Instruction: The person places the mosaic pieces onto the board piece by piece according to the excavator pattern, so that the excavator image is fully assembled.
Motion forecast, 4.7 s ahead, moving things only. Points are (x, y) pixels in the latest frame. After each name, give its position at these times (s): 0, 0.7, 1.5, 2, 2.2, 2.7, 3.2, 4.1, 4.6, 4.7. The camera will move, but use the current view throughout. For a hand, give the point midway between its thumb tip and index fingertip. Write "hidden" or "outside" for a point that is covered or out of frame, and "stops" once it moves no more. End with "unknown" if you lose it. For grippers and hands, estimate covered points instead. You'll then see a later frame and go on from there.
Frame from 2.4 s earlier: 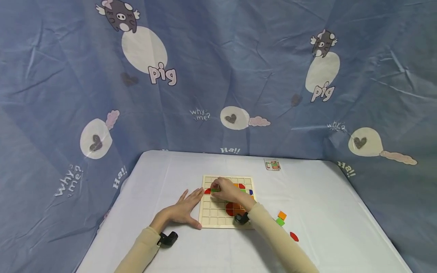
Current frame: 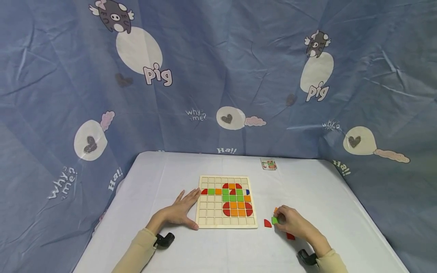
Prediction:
green square mosaic tile: (275, 221) (229, 200) (203, 198) stops
orange square mosaic tile: (277, 210) (277, 210) (277, 210) (277, 210) (277, 210) (277, 210) (276, 210) (276, 210) (239, 205) (227, 206)
right hand: (270, 221) (225, 201) (199, 198) (199, 198) (199, 198) (217, 197) (260, 208) (271, 211) (236, 206) (224, 207)

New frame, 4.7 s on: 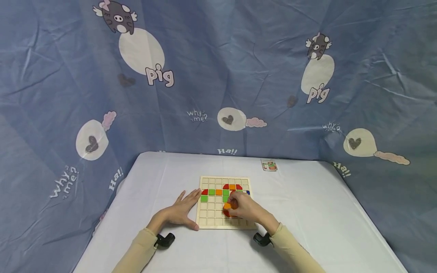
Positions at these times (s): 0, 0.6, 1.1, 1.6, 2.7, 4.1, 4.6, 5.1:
orange square mosaic tile: (227, 206) (205, 206) stops
red quarter-circle mosaic tile: (268, 225) (268, 225) (268, 225) (268, 225) (268, 224) (270, 218) (269, 217) (252, 208)
right hand: (224, 207) (201, 206) (199, 206) (203, 206) (263, 226) (266, 220) (266, 220) (248, 211)

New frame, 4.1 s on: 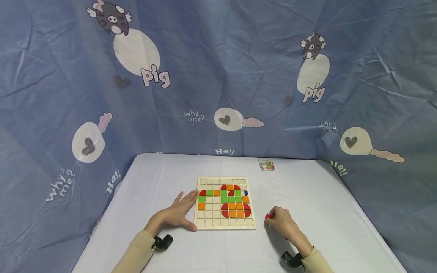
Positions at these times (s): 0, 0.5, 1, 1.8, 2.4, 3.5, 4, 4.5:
red quarter-circle mosaic tile: (268, 217) (267, 216) (250, 208) (201, 217) (200, 213) (201, 216) (201, 215) (201, 212)
right hand: (264, 219) (263, 219) (245, 210) (198, 218) (197, 214) (198, 217) (198, 216) (197, 213)

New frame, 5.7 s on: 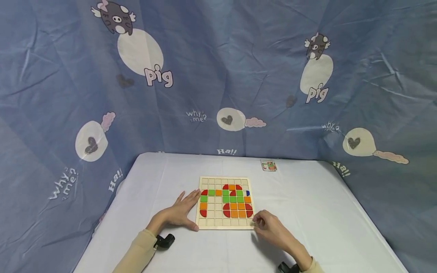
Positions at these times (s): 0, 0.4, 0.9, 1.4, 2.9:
red quarter-circle mosaic tile: hidden (290, 236) (286, 227) (284, 226) (217, 213)
right hand: (250, 225) (283, 235) (281, 229) (279, 225) (213, 214)

